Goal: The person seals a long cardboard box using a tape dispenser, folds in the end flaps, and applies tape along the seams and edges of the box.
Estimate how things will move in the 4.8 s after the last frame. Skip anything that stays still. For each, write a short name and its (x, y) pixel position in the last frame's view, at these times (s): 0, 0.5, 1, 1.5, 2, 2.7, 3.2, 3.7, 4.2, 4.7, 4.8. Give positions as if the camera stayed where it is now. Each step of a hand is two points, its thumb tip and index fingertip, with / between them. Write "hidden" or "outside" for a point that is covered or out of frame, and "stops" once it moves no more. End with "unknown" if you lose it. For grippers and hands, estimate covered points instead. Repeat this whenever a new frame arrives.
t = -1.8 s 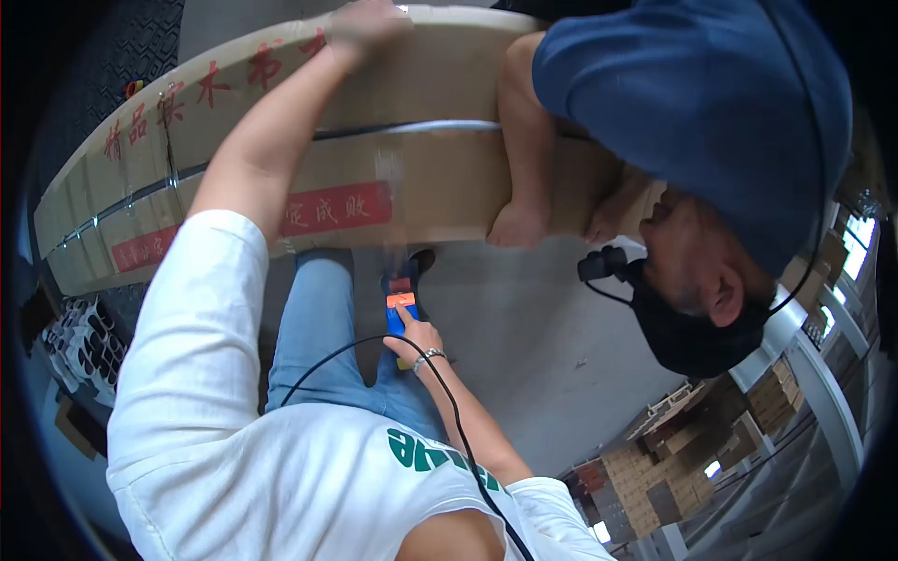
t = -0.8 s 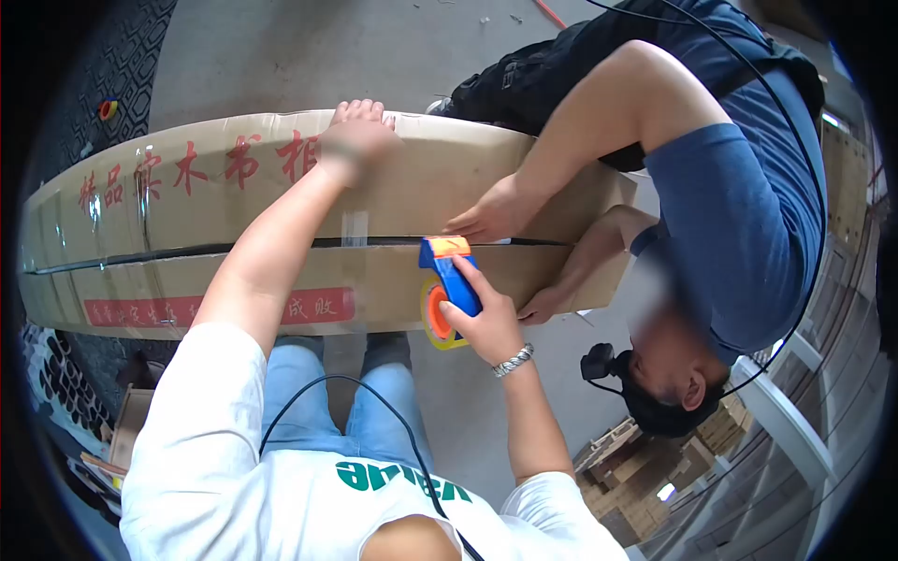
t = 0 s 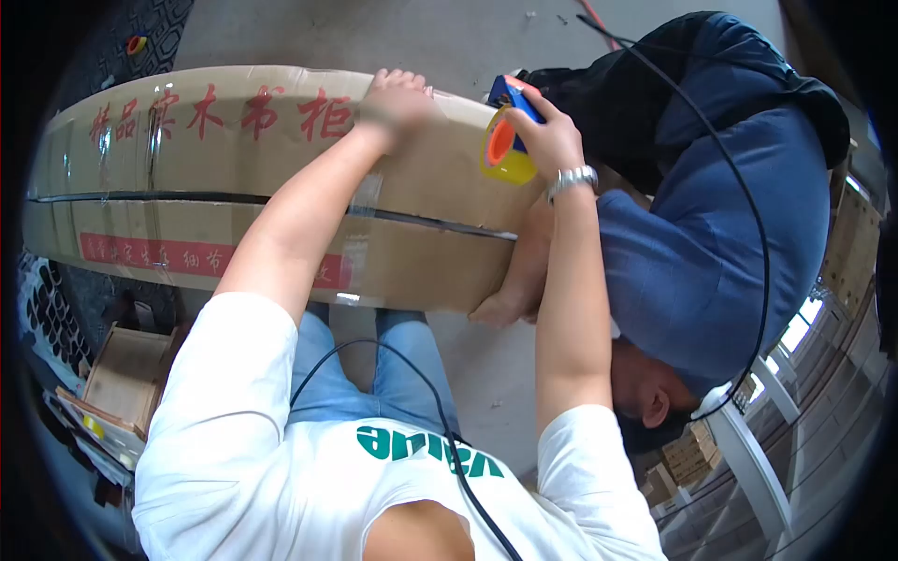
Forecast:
blue and orange tape dispenser: (509, 129) (503, 160) (476, 234) (439, 328) (410, 317) (581, 243) (585, 185) (543, 282) (475, 329) (560, 304) (590, 253)
left hand: (425, 90)/(411, 92) (494, 91)/(472, 105) (511, 130)/(473, 121) (510, 122)/(476, 110) (494, 124)/(468, 104) (553, 133)/(530, 123) (549, 137)/(529, 128) (576, 162)/(570, 137) (589, 165)/(575, 148) stops
right hand: (511, 113)/(529, 95) (501, 136)/(513, 121) (468, 240)/(480, 212) (431, 347)/(442, 317) (397, 297)/(414, 280) (575, 252)/(591, 223) (585, 180)/(587, 166) (537, 294)/(545, 266) (470, 334)/(476, 324) (556, 316)/(564, 291) (584, 264)/(596, 241)

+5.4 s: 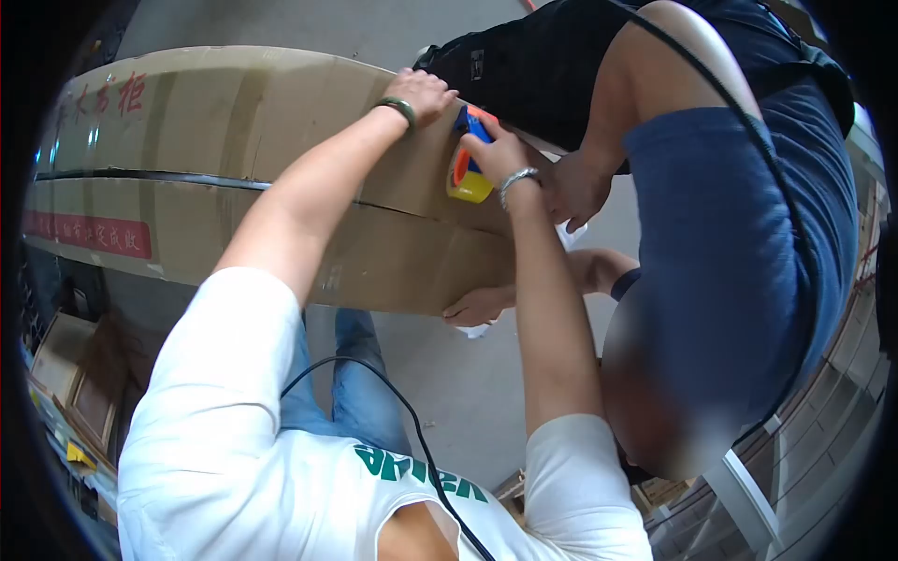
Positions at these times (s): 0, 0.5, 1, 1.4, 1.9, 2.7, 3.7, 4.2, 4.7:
blue and orange tape dispenser: (471, 154) (418, 290) (382, 328) (406, 367) (434, 356) (180, 366) hidden hidden hidden
left hand: (451, 91)/(436, 86) (485, 119)/(466, 105) (480, 119)/(465, 104) (421, 247)/(442, 225) (313, 359)/(304, 344) (181, 449)/(186, 447) unknown
right hand: (466, 141)/(481, 126) (406, 303)/(421, 272) (374, 310)/(382, 303) (400, 369)/(409, 347) (420, 365)/(432, 335) (169, 391)/(165, 352) unknown

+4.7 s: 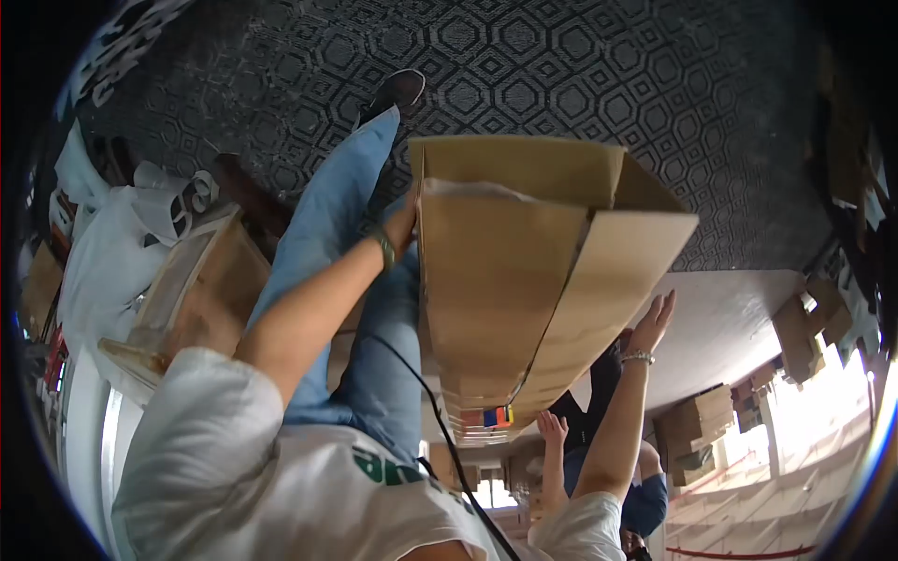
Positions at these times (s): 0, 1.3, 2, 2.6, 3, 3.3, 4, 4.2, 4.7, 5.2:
long cardboard box: (498, 365) (528, 233) (527, 263) (530, 268) (528, 268) (530, 278) (567, 334) (579, 322) (554, 318) (546, 299)
left hand: (418, 195)/(426, 204) (451, 213)/(456, 199) (480, 242)/(476, 224) (501, 260)/(504, 229) (510, 262)/(517, 233) (506, 254)/(510, 224) (645, 209)/(638, 209) (597, 218)/(594, 219) (574, 199)/(574, 200) (478, 187)/(492, 191)
right hand: (654, 299)/(663, 290) (490, 309)/(487, 287) (638, 234)/(621, 217) (593, 273)/(567, 235) (646, 259)/(647, 244) (616, 236)/(614, 222) (630, 260)/(621, 257) (658, 265)/(671, 250) (614, 250)/(639, 220) (616, 252)/(643, 223)

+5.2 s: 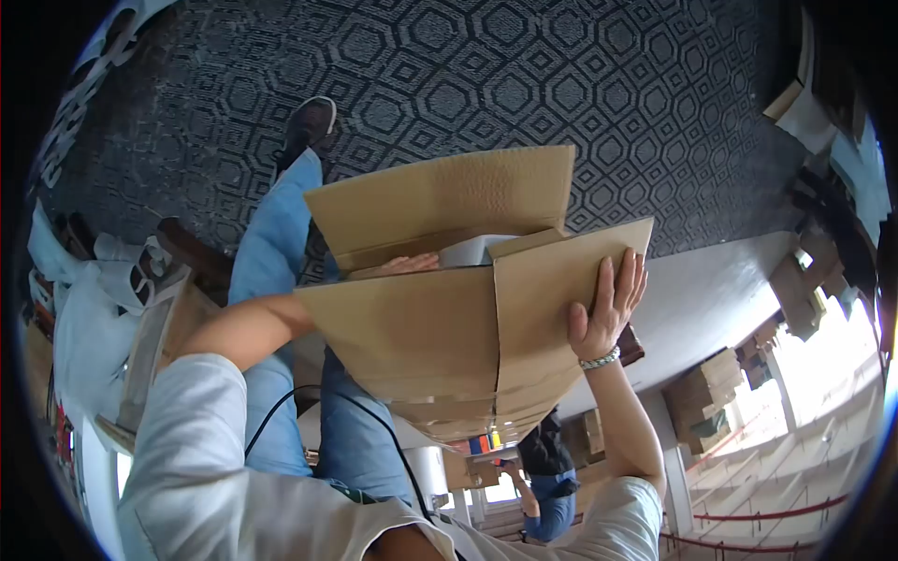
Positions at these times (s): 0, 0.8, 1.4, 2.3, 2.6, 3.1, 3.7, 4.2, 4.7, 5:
long cardboard box: (477, 372) (484, 407) (504, 423) (507, 412) (501, 415) (505, 427) (556, 408) (550, 381) (576, 366) (580, 350)
left hand: (389, 236)/(398, 245) (501, 352)/(499, 281) (488, 323)/(489, 264) (420, 258)/(412, 248) (426, 255)/(423, 248) (429, 319)/(425, 311) (454, 357)/(469, 302) (460, 370)/(466, 296) (511, 355)/(506, 273) (525, 358)/(523, 275)
right hand: (565, 299)/(599, 257) (522, 288)/(527, 269) (513, 318)/(519, 314) (500, 328)/(515, 305) (476, 329)/(493, 301) (491, 323)/(503, 312) (501, 319)/(503, 312) (647, 324)/(646, 311) (576, 247)/(571, 232) (568, 231)/(570, 209)

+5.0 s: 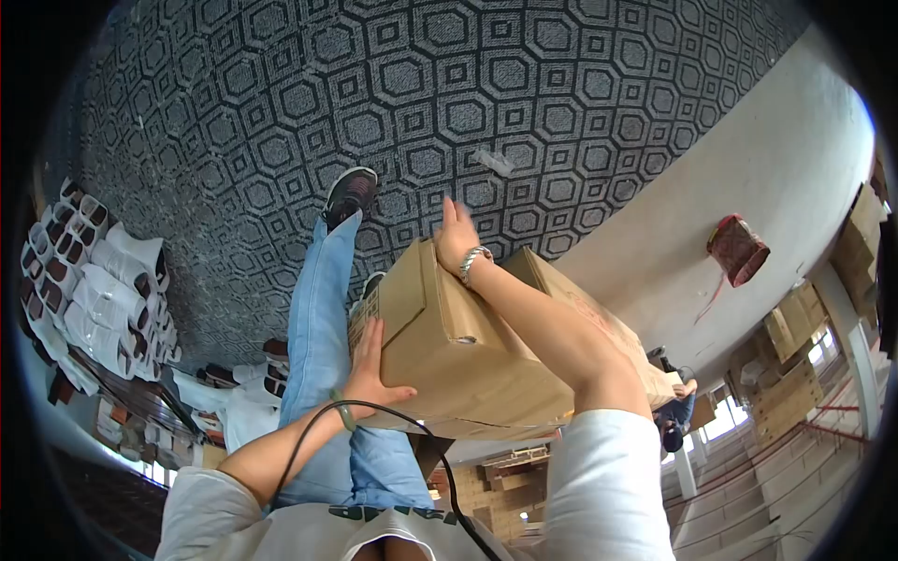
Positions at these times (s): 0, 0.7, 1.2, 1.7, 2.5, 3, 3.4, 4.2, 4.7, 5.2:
long cardboard box: (526, 351) (510, 357) (542, 369) (548, 373) (471, 412) (476, 401) (523, 397) (518, 372) (544, 400) (556, 409)
left hand: (414, 391)/(381, 319) (406, 254)/(410, 272) (399, 257)/(412, 267) (401, 250)/(418, 269) (363, 291)/(378, 299) (370, 308)/(372, 295) (394, 367)/(372, 333) (415, 377)/(380, 326) (421, 355)/(395, 316) (420, 352)/(403, 309)
right hand: (459, 222)/(459, 193) (427, 248)/(426, 223) (415, 371)/(428, 307) (410, 354)/(426, 295) (410, 331)/(415, 289) (409, 323)/(409, 312) (400, 312)/(411, 312) (414, 257)/(420, 255) (436, 312)/(432, 299) (411, 329)/(434, 304)

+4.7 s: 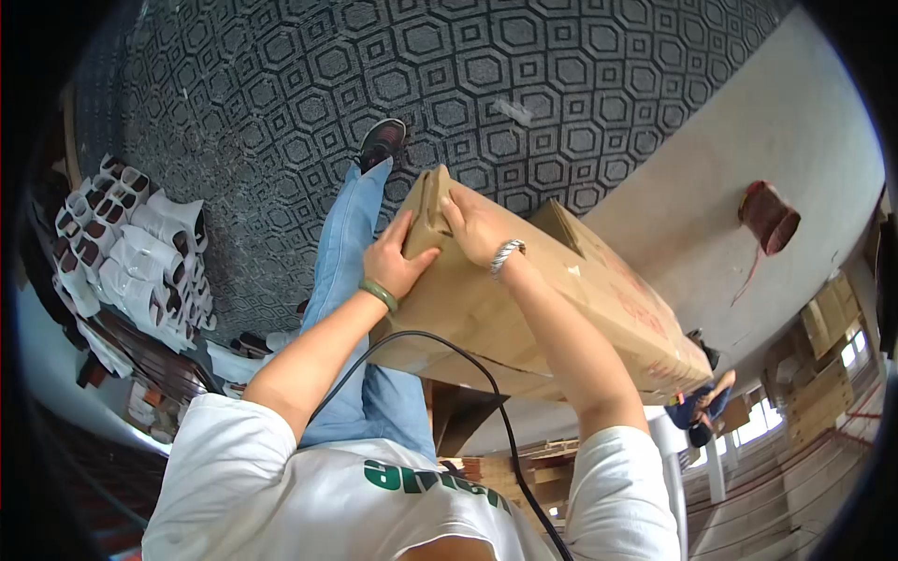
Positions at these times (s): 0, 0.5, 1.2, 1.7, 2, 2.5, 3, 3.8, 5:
long cardboard box: (561, 309) (575, 324) (579, 334) (591, 375) (544, 354) (495, 306) (558, 282) (504, 353) (476, 373)
left hand: (435, 256)/(411, 217) (434, 251)/(418, 205) (446, 248)/(427, 228) (445, 229)/(447, 201) (443, 214)/(442, 195) (457, 217)/(456, 205) (483, 176)/(476, 162) (461, 248)/(450, 220) (352, 321)/(382, 344)
right hand: (447, 205)/(447, 203) (421, 216)/(449, 206) (420, 182)/(437, 169) (446, 381)/(454, 370) (397, 367)/(387, 355) (359, 355)/(363, 341) (277, 298)/(283, 294) (345, 332)/(353, 316) (345, 290)/(371, 275)

